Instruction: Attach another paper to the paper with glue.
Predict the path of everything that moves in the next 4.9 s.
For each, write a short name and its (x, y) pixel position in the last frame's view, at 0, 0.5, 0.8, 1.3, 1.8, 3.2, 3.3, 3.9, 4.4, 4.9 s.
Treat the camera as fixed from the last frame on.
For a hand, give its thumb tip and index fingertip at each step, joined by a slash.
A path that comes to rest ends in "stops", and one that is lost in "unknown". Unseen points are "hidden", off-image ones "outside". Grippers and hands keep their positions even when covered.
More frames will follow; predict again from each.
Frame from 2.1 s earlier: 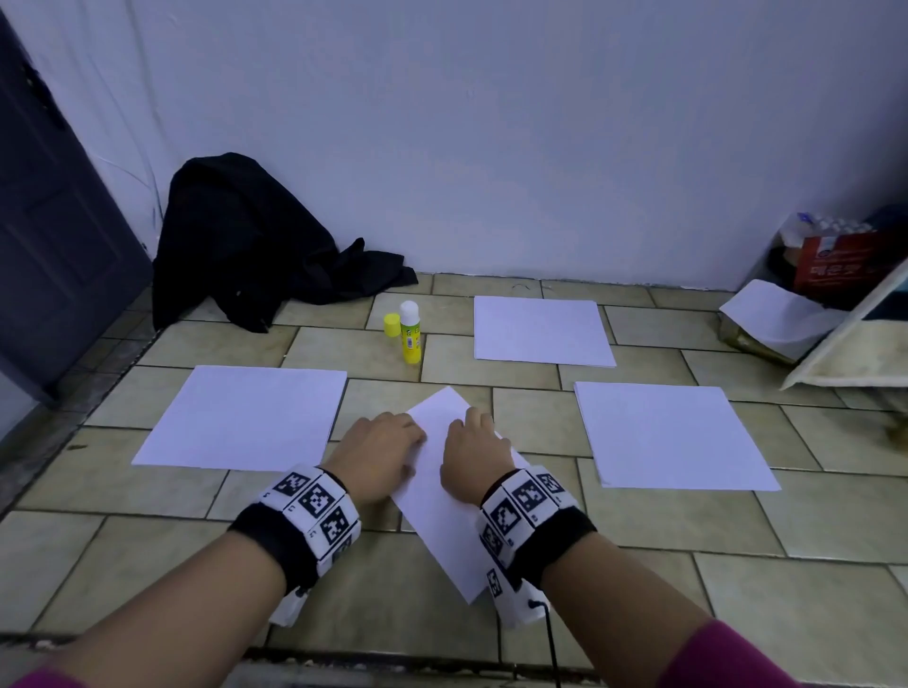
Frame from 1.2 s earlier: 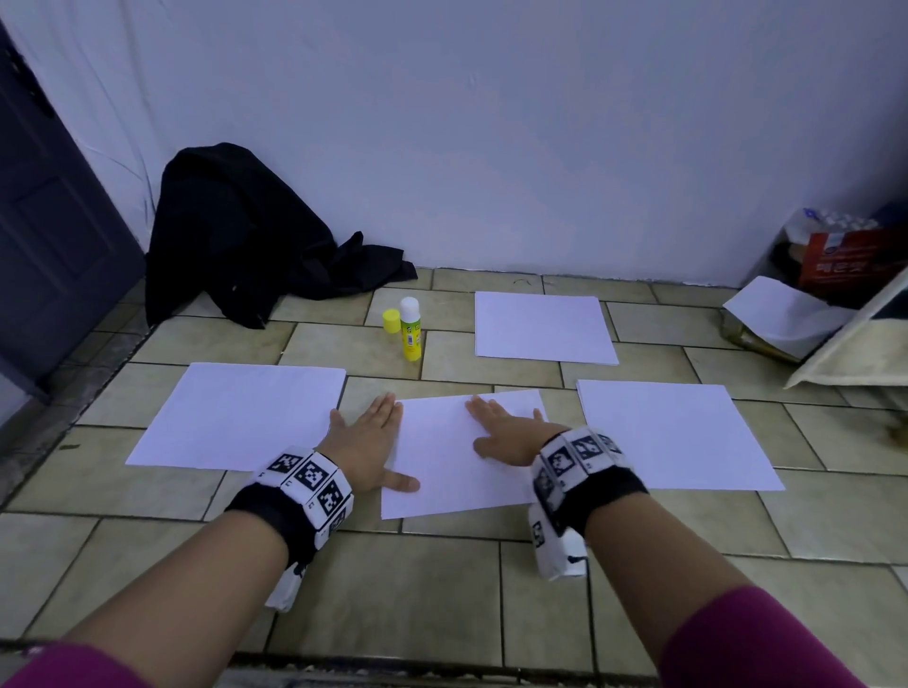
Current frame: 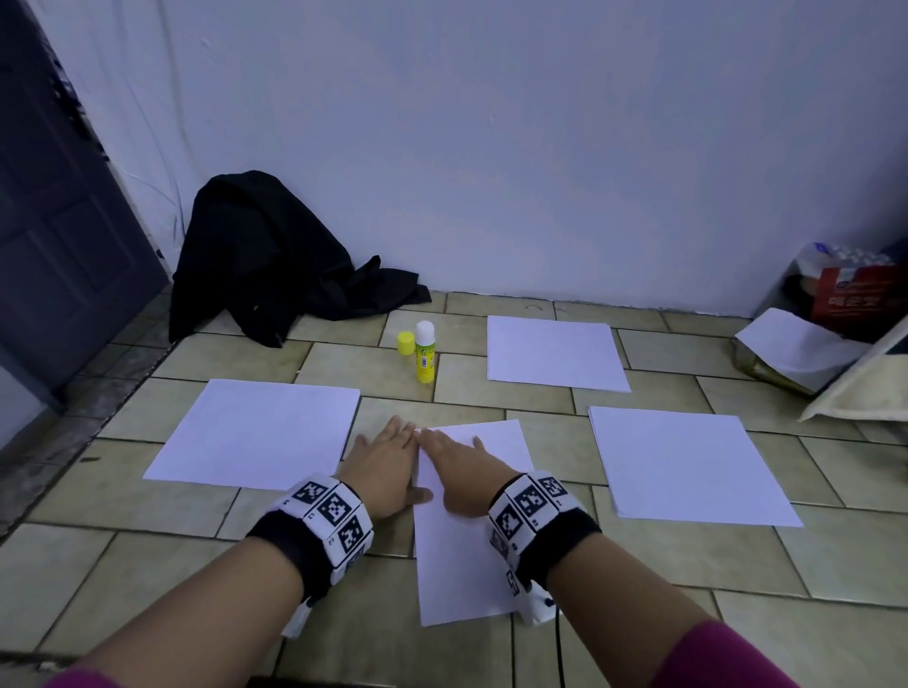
white paper sheet: (477, 514) (483, 515) (494, 503) (488, 464) (494, 461) (573, 343) (572, 334) (557, 346) stops
left hand: (430, 490)/(421, 424) (429, 489)/(415, 424) (428, 471)/(394, 468) (431, 511)/(422, 434) (421, 522)/(417, 407) (427, 527)/(418, 407) (431, 529)/(418, 408) (426, 525)/(419, 406) (426, 526)/(420, 406) (438, 519)/(420, 406)
right hand: (447, 488)/(422, 427) (491, 456)/(504, 427) (496, 466)/(497, 439) (486, 473)/(484, 416) (531, 491)/(558, 401) (610, 353)/(603, 326) (602, 339)/(603, 313) (601, 365)/(595, 342) (596, 373)/(593, 355) (588, 346)/(600, 337)

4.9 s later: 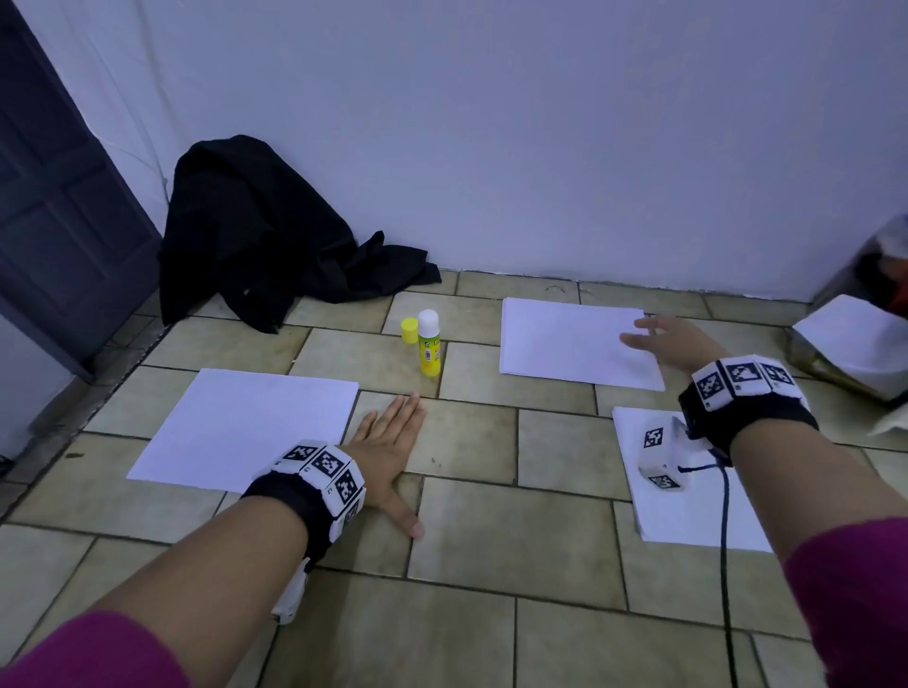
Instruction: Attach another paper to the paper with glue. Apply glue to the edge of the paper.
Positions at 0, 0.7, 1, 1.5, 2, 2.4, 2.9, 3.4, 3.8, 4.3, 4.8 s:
white paper sheet: (248, 428) (248, 428) (248, 428) (246, 430) (319, 440) (432, 483) (440, 484) (439, 483) (459, 470) stops
yellow glue stick: (428, 343) (428, 343) (428, 343) (428, 343) (428, 343) (428, 343) (428, 343) (443, 341) (532, 375) (522, 370) (540, 411)
left hand: (435, 542)/(424, 403) (426, 534)/(416, 414) (388, 457)/(371, 373) (324, 468)/(297, 405) (409, 435)/(400, 408) (501, 504)/(469, 469) (455, 525)/(476, 456) (455, 525)/(474, 456) (487, 505)/(484, 434) (492, 489)/(486, 423) (493, 486)/(487, 420)
right hand: (617, 338)/(632, 326) (576, 565)/(630, 433) (578, 564)/(629, 432) (576, 562)/(629, 432) (577, 557)/(629, 429) (550, 481)/(622, 473) (469, 365)/(482, 351) (443, 325)/(449, 328) (519, 380)/(536, 358) (511, 389)/(517, 364) (534, 424)/(532, 400)

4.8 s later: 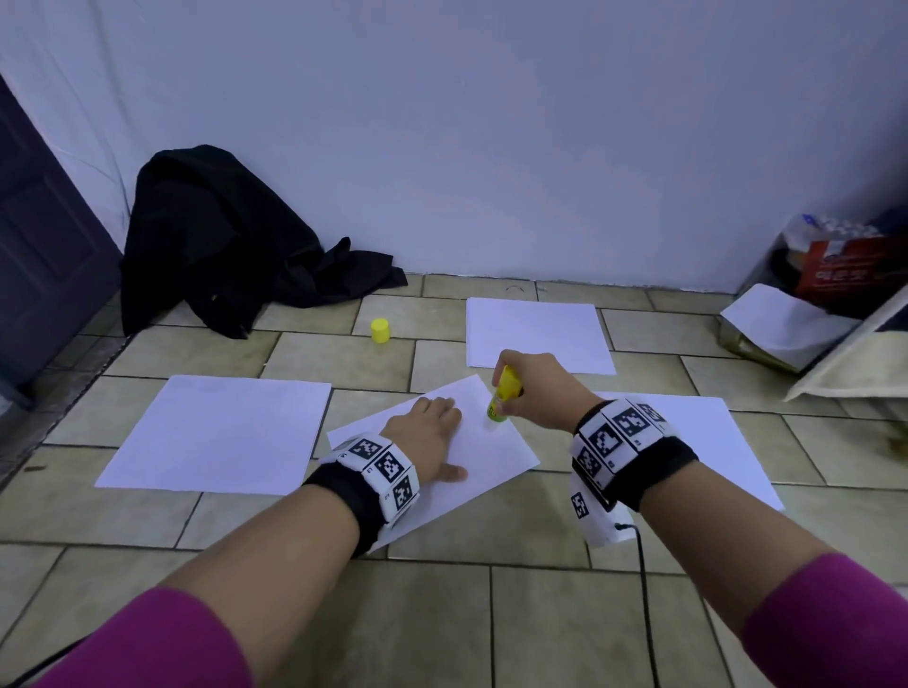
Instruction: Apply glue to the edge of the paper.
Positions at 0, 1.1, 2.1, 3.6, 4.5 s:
white paper sheet: (433, 457) (448, 460) (454, 460) (425, 462) (460, 444)
yellow glue stick: (504, 396) (482, 358) (538, 459) (514, 400) (452, 362)
left hand: (465, 469)/(456, 409) (436, 466)/(431, 417) (415, 448)/(435, 413) (427, 480)/(455, 428) (424, 457)/(419, 438)
right hand: (499, 407)/(496, 385) (477, 361)/(481, 346) (531, 463)/(526, 441) (510, 403)/(513, 385) (445, 370)/(449, 350)

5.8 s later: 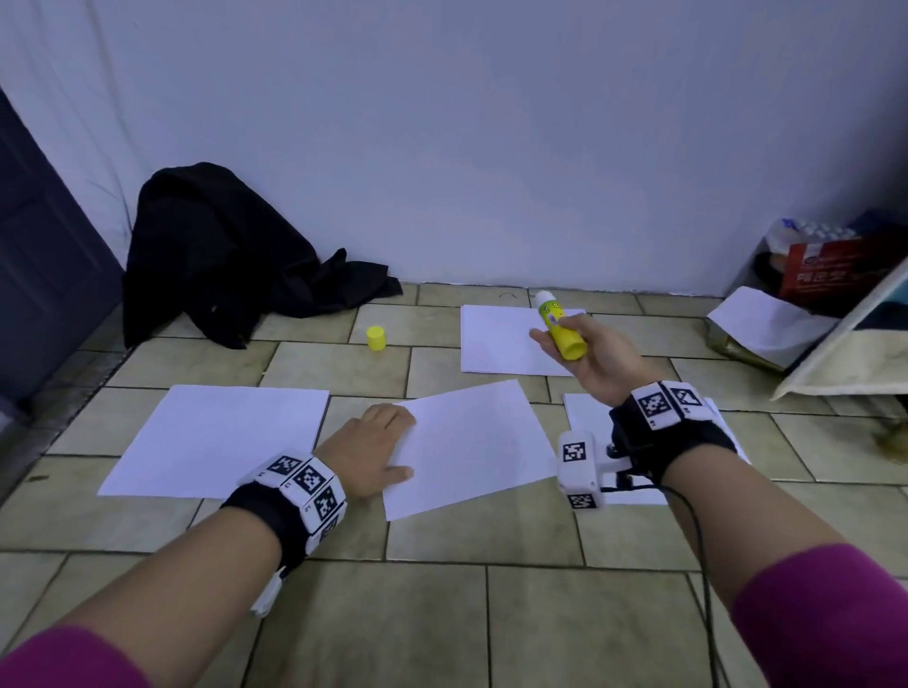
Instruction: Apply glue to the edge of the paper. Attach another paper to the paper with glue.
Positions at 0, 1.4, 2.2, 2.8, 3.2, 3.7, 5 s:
white paper sheet: (465, 445) (462, 451) (415, 455) stops
yellow glue stick: (560, 326) (390, 347) stops
white paper sheet: (653, 448) (653, 448) (663, 450) (657, 434) (572, 444) (510, 443) (502, 440)
left hand: (412, 464)/(416, 418) (414, 512)/(399, 413) (414, 502)/(408, 415) (415, 501)/(406, 416) (422, 499)/(407, 416) stops
right hand: (557, 318)/(555, 320) (437, 368)/(456, 335) (601, 488)/(632, 410) (644, 429)/(660, 414) (497, 431)/(519, 405) (441, 437)/(466, 429) (435, 437)/(470, 418)

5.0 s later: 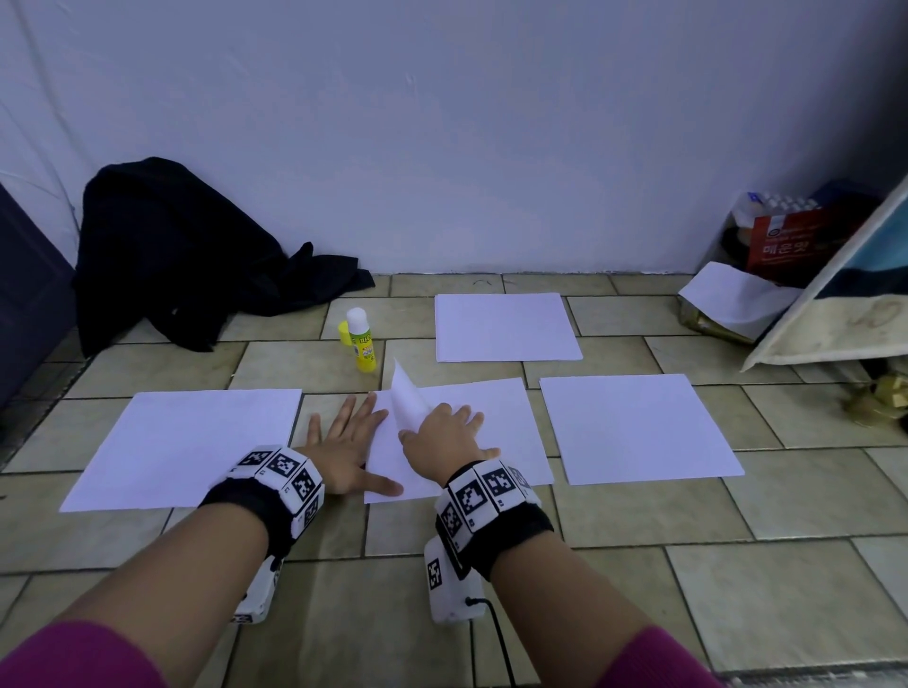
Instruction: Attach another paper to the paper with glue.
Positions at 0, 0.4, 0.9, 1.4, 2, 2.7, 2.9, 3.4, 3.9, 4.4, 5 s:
white paper sheet: (468, 430) (469, 431) (468, 432) (465, 432) (459, 434) (452, 439) (452, 439) (453, 439) (453, 438) (451, 439) (440, 491)
left hand: (404, 492)/(383, 407) (403, 491)/(385, 407) (403, 490)/(386, 406) (402, 491)/(385, 407) (407, 496)/(371, 396) (377, 458)/(374, 402) (388, 469)/(373, 398) (382, 491)/(375, 400) (383, 488)/(373, 399) (376, 498)/(373, 398) (406, 462)/(402, 452)
right hand: (411, 430)/(447, 408) (412, 426)/(448, 411) (414, 423)/(450, 412) (412, 426)/(449, 412) (375, 436)/(431, 414) (413, 465)/(431, 409) (411, 467)/(432, 409) (410, 455)/(425, 397) (407, 452)/(414, 389) (476, 438)/(512, 385) (413, 460)/(435, 419)

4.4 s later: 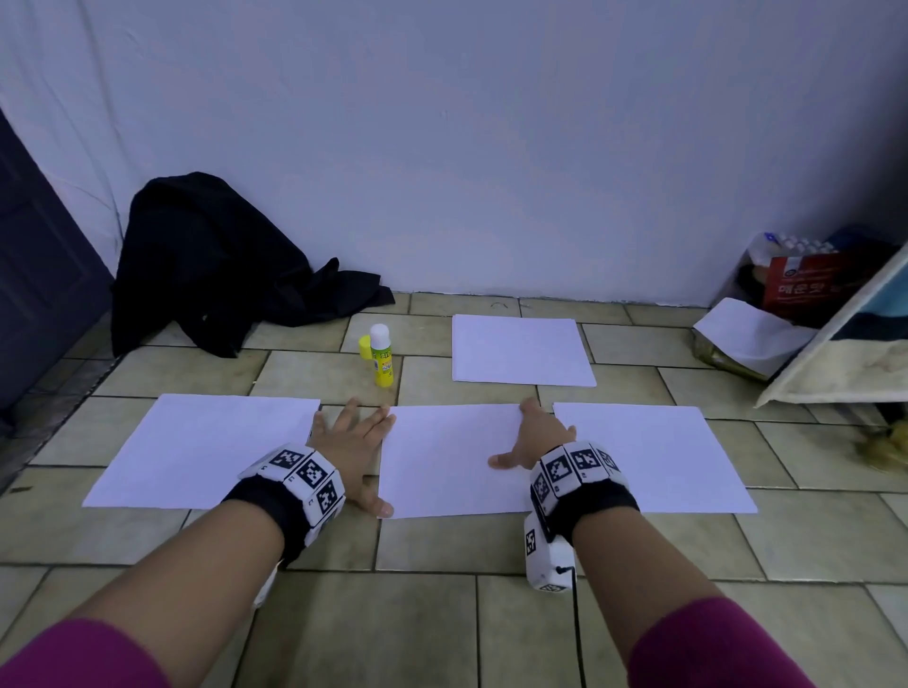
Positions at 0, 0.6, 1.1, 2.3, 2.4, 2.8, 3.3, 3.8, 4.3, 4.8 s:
white paper sheet: (465, 458) (454, 508) (445, 504) (440, 469) (441, 470) (437, 471) (437, 507) (443, 501) (447, 501) (443, 489)
left hand: (387, 512)/(389, 413) (420, 478)/(416, 468) (404, 508)/(384, 424) (381, 524)/(366, 423) (382, 520)/(362, 421) (379, 519)/(362, 421) (404, 483)/(399, 472) (399, 504)/(378, 425) (399, 505)/(375, 420) (398, 474)/(387, 421)
right hand: (488, 458)/(526, 408) (426, 477)/(449, 437) (378, 503)/(384, 431) (368, 505)/(368, 427) (393, 479)/(380, 424) (465, 467)/(498, 419) (436, 462)/(463, 435) (388, 504)/(386, 430) (434, 492)/(451, 414) (459, 467)/(457, 440)

